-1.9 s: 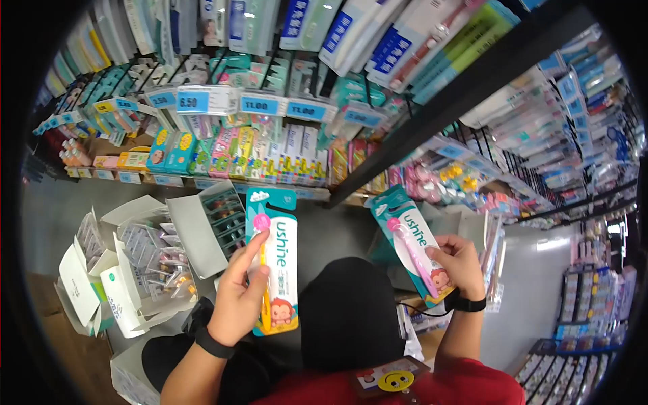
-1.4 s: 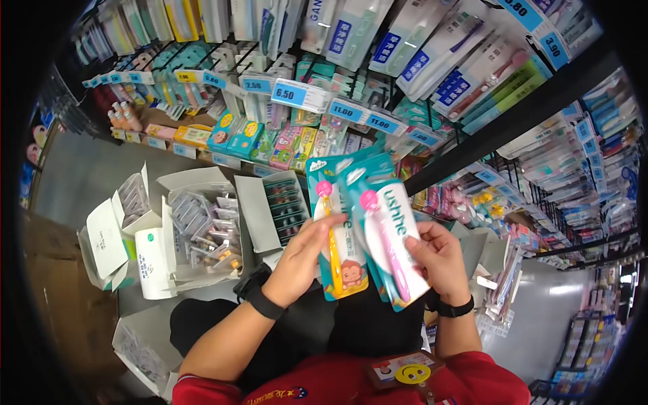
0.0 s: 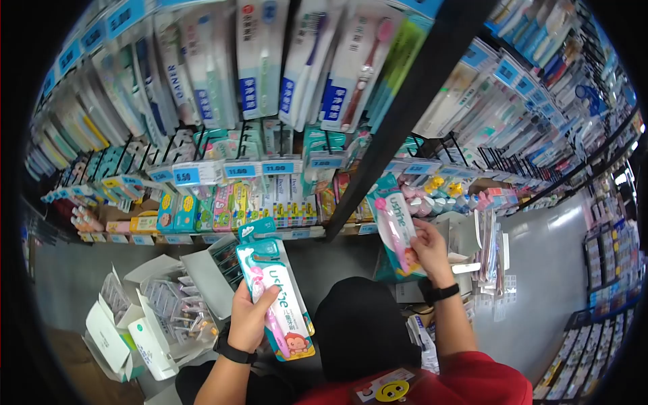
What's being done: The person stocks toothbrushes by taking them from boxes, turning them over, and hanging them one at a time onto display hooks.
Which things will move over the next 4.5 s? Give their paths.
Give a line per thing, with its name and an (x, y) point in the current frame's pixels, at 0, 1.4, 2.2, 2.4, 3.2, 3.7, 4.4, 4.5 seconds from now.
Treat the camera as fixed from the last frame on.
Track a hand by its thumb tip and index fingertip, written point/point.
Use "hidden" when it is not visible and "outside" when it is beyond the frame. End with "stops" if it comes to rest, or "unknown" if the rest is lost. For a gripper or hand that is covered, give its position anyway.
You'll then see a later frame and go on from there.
yellow Ushine toothbrush pack: (277, 273) (291, 280) (276, 272) (272, 272) (288, 251) (384, 234) (375, 198) (375, 197)
pink Ushine toothbrush pack: (276, 300) (293, 306) (282, 306) (280, 306) (293, 291) (288, 286) (292, 294) (294, 294)
pink Ushine toothbrush pack: (397, 229) (370, 179) hidden hidden hidden hidden hidden hidden
left hand: (276, 288)/(272, 274) (292, 297)/(282, 283) (288, 303)/(280, 286) (286, 303)/(278, 285) (293, 286)/(291, 267) (295, 289)/(289, 266) (294, 290)/(285, 275) (296, 292)/(288, 275)
right hand: (412, 240)/(412, 224) (378, 185)/(385, 177) (359, 158)/(358, 141) (361, 153)/(357, 134) (319, 271)/(310, 266) (392, 242)/(392, 241) (382, 200)/(380, 199) (381, 196)/(381, 198)

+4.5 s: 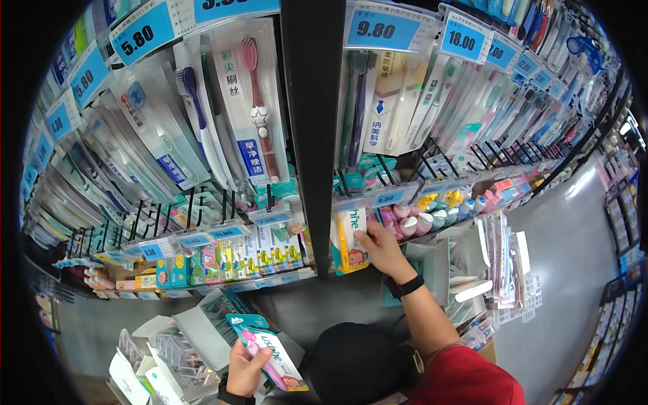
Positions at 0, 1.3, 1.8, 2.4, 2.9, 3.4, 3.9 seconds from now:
pink Ushine toothbrush pack: (268, 352) (263, 326) (369, 274) (348, 232) hidden hidden hidden
left hand: (269, 351)/(262, 333) (264, 326)/(253, 308) (262, 339)/(248, 317) (245, 334)/(238, 323) (207, 331)/(208, 329) (234, 350)/(228, 340) (231, 348)/(230, 346)
right hand: (356, 233)/(359, 234) (310, 321)/(316, 313) (378, 283)/(377, 280) (354, 228)/(356, 228) (352, 222)/(360, 227) (264, 359)/(258, 345) (267, 379)/(261, 368)

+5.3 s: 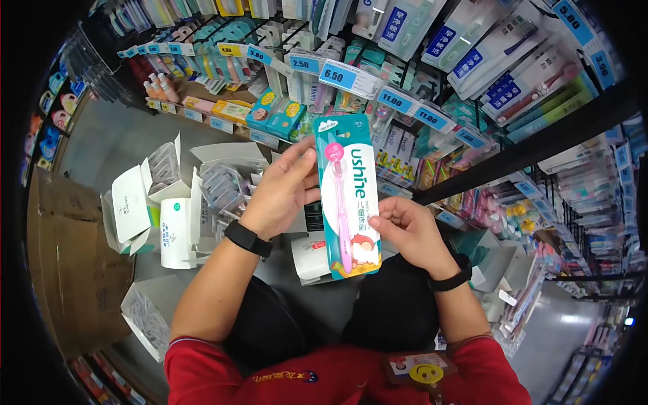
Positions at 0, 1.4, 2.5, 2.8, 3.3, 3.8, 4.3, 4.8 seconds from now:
pink Ushine toothbrush pack: (348, 196) (480, 237) (480, 174) hidden hidden hidden hidden hidden
pink Ushine toothbrush pack: hidden (332, 197) (362, 208) (394, 208) (427, 194) (495, 228) (480, 196) (475, 182)
left hand: (311, 148)/(323, 139) (322, 177)/(329, 175) (357, 192)/(361, 189) (388, 208)/(392, 209) (418, 215)/(417, 202) (401, 218)/(403, 211) (396, 219)/(397, 209) (388, 217)/(388, 207)
right hand: (373, 221)/(371, 215) (496, 242)/(492, 245) (491, 180)/(488, 182) (475, 211)/(469, 201) (423, 242)/(442, 189) (492, 235)/(489, 225) (480, 198)/(481, 186) (477, 184)/(482, 184)

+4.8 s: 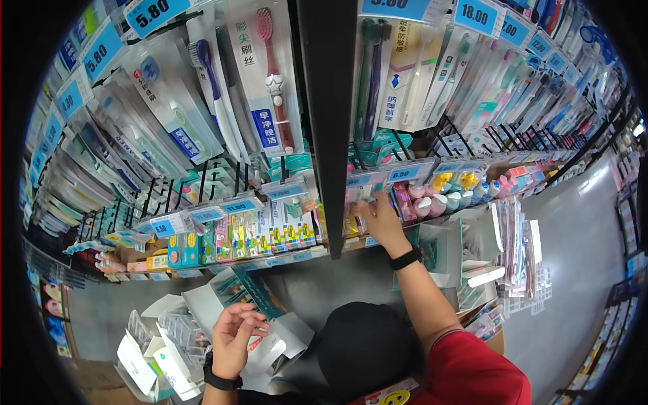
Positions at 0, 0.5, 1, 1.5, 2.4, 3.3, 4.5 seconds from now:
teal and white Ushine box: (246, 299) (246, 299) (246, 299) (245, 306) (236, 320) (232, 317) (232, 317)
left hand: (251, 318)/(252, 307) (194, 305)/(200, 298) (215, 335)/(212, 322) (226, 336)/(232, 321) (235, 378)/(229, 348) (148, 371)/(151, 367) (145, 400)/(150, 397)
right hand: (359, 203)/(373, 194) (344, 283)/(340, 266) (286, 361)/(282, 337) (274, 397)/(265, 382) (265, 400)/(252, 386) (193, 391)/(184, 380) (197, 375)/(185, 368)

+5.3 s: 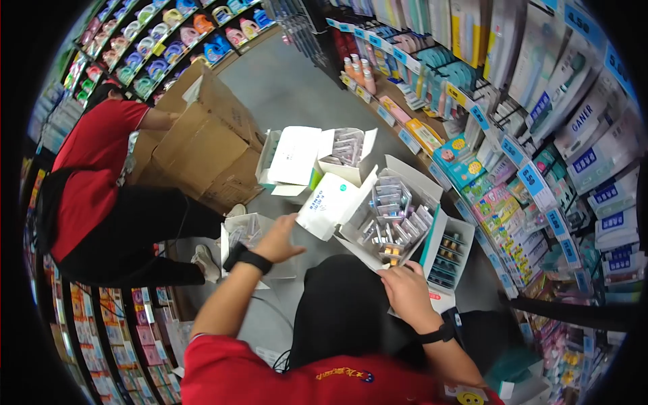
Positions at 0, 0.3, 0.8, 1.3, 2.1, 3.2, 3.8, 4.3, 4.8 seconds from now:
white GANER box: (328, 206) (331, 202) (326, 200) (320, 197) (308, 190) stops
small white box of toothbrushes: (345, 150) (345, 150) (345, 150) (345, 150) (345, 150) (343, 149) (341, 166) (344, 159) (344, 159)
large white box of clear toothbrush packs: (395, 218) (386, 218) (380, 212) (386, 216) (378, 211) (389, 216) stops
left hand: (305, 250)/(297, 215) (325, 236)/(310, 203) (318, 227)/(303, 194) (302, 203)/(300, 192) (309, 219)/(310, 202) (323, 157)/(328, 154) (326, 179)/(331, 172) (368, 208)/(372, 201) (384, 193)/(387, 191)
right hand: (384, 281)/(381, 276) (384, 277)/(381, 275) (379, 273)/(377, 271) (376, 271)/(380, 267) (360, 258)/(359, 249) (369, 280)/(370, 268) (369, 281)/(369, 269) (371, 284)/(369, 273) (372, 287)/(369, 274)

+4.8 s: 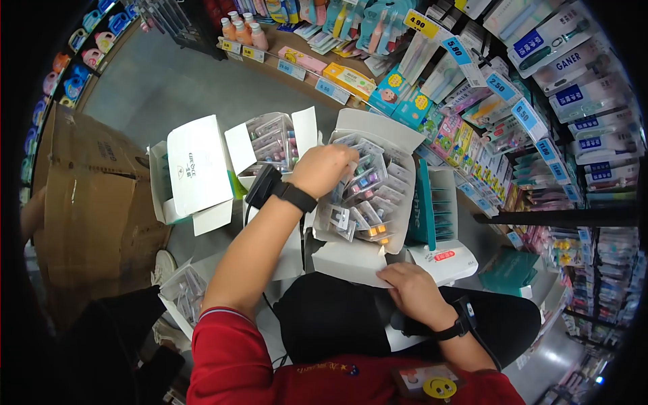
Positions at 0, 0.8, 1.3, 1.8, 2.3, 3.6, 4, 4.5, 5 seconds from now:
large white box of clear toothbrush packs: (366, 190) (366, 190) (374, 192) (373, 191) (368, 190) (399, 199) (394, 190) (371, 178) (400, 203)
left hand: (347, 168)/(349, 164) (360, 153)/(357, 146) (355, 164)/(356, 150) (361, 185)/(357, 160) (353, 179)/(348, 159) (359, 183)/(345, 160) (357, 178)/(342, 153) (327, 158)/(328, 143) (368, 186)/(350, 167)
right hand: (393, 287)/(383, 276) (389, 288)/(379, 277) (388, 293)/(381, 280) (382, 291)/(382, 284) (382, 288)/(380, 283) (445, 315)/(444, 306) (440, 303)/(439, 297) (441, 294)/(434, 295) (446, 293)/(444, 287)

